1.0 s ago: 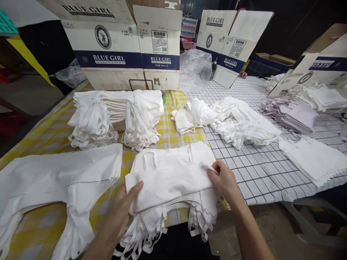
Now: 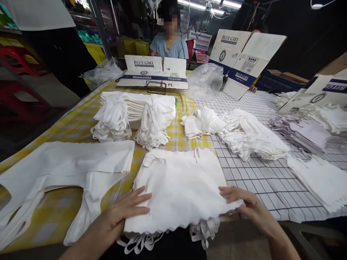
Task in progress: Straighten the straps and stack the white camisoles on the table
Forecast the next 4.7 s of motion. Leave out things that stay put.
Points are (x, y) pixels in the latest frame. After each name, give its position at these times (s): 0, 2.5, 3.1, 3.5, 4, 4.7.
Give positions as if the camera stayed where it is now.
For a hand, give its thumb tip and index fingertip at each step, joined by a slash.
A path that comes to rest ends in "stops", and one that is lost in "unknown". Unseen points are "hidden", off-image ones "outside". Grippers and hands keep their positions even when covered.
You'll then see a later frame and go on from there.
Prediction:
white camisole: (182, 191) (64, 175) (87, 171) (81, 171) (72, 168) (72, 168)
left hand: (130, 216)/(149, 210) outside (34, 152)/(34, 155) (70, 168)/(70, 156) (90, 180)/(93, 163) (170, 217)/(171, 206)
right hand: (236, 204)/(230, 202) (115, 154)/(118, 159) (128, 151)/(128, 153) (104, 183)/(95, 172) (175, 177)/(171, 169) (207, 204)/(209, 196)

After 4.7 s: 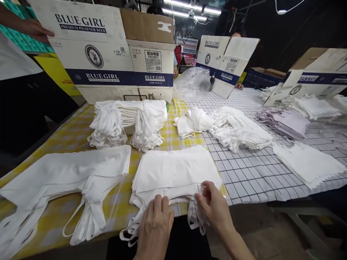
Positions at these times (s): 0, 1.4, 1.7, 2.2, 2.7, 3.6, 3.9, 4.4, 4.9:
left hand: (168, 209)/(168, 199) (147, 202)/(145, 200) (140, 196)/(136, 200) (136, 195)/(136, 198) (142, 186)/(143, 182) (141, 182)/(143, 186) (139, 181)/(140, 189) (137, 181)/(139, 189) (138, 183)/(142, 187)
right hand: (200, 193)/(202, 187) (201, 191)/(202, 186) (179, 194)/(176, 189) (153, 193)/(148, 186) (150, 178)/(147, 180) (151, 172)/(149, 176) (151, 173)/(149, 177) (149, 176)/(148, 180) (149, 176)/(149, 180)

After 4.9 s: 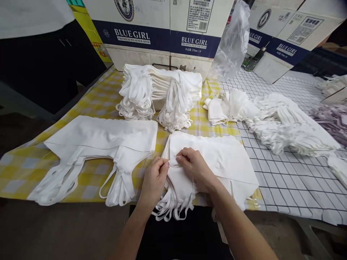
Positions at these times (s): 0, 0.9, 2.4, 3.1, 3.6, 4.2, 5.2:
left hand: (168, 163)/(171, 167) (170, 165)/(170, 168) (170, 165)/(171, 167) (171, 165)/(171, 167) (171, 165)/(170, 167) (169, 171)/(171, 170) (166, 167)/(168, 161)
right hand: (179, 158)/(178, 162) (178, 158)/(178, 162) (179, 158)/(177, 162) (179, 158)/(177, 162) (180, 159)/(179, 164) (186, 173)/(182, 173) (185, 163)/(188, 144)

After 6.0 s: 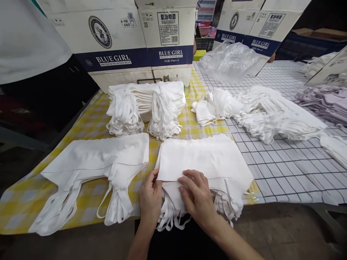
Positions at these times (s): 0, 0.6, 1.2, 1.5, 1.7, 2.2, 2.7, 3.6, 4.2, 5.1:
left hand: (160, 177)/(161, 172) (162, 178)/(162, 170) (166, 176)/(163, 170) (168, 175)/(164, 172) (169, 177)/(163, 172) (167, 178)/(161, 171) (164, 175)/(161, 173) (166, 175)/(166, 176) (173, 171)/(169, 169) (175, 172)/(174, 167)
right hand: (185, 187)/(180, 181) (185, 190)/(178, 182) (185, 190)/(179, 182) (185, 190)/(179, 183) (186, 190)/(180, 183) (176, 179)/(173, 169) (169, 179)/(168, 172) (172, 157)/(172, 164) (173, 157)/(175, 167) (173, 157)/(175, 166)

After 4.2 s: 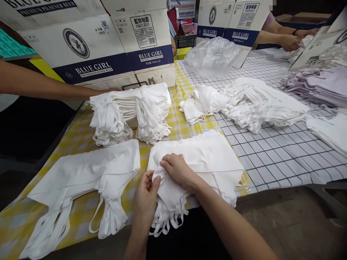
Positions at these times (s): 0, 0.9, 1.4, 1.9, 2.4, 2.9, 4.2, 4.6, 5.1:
left hand: (161, 176)/(159, 174) (163, 177)/(164, 171) (163, 178)/(163, 171) (165, 180)/(165, 171) (166, 180)/(166, 169) (166, 174)/(165, 175) stops
right hand: (162, 161)/(165, 170) (162, 161)/(165, 169) (162, 161)/(166, 170) (162, 161)/(167, 170) (164, 161)/(172, 168) (164, 161)/(173, 168) (171, 166)/(168, 166) (169, 170)/(167, 173) (169, 172)/(168, 176)

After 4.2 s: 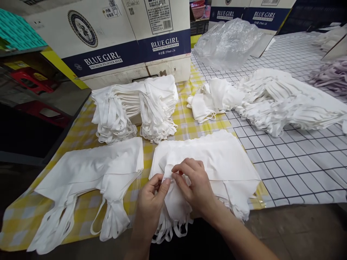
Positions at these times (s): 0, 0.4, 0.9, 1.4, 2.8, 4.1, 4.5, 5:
white camisole: (205, 170) (204, 170) (204, 170) (203, 171) (195, 180) stops
left hand: (171, 180)/(171, 182) (170, 183)/(171, 181) (170, 184)/(171, 183) (172, 185)/(173, 178) (160, 189)/(164, 191) (163, 188)/(167, 189) (168, 189)/(170, 186) (168, 186)/(170, 191)
right hand: (177, 173)/(173, 173) (174, 177)/(172, 180) (174, 178)/(173, 183) (180, 176)/(174, 177) (168, 173)/(170, 176) (165, 183)/(171, 184) (167, 178)/(174, 184) (168, 176)/(173, 182)

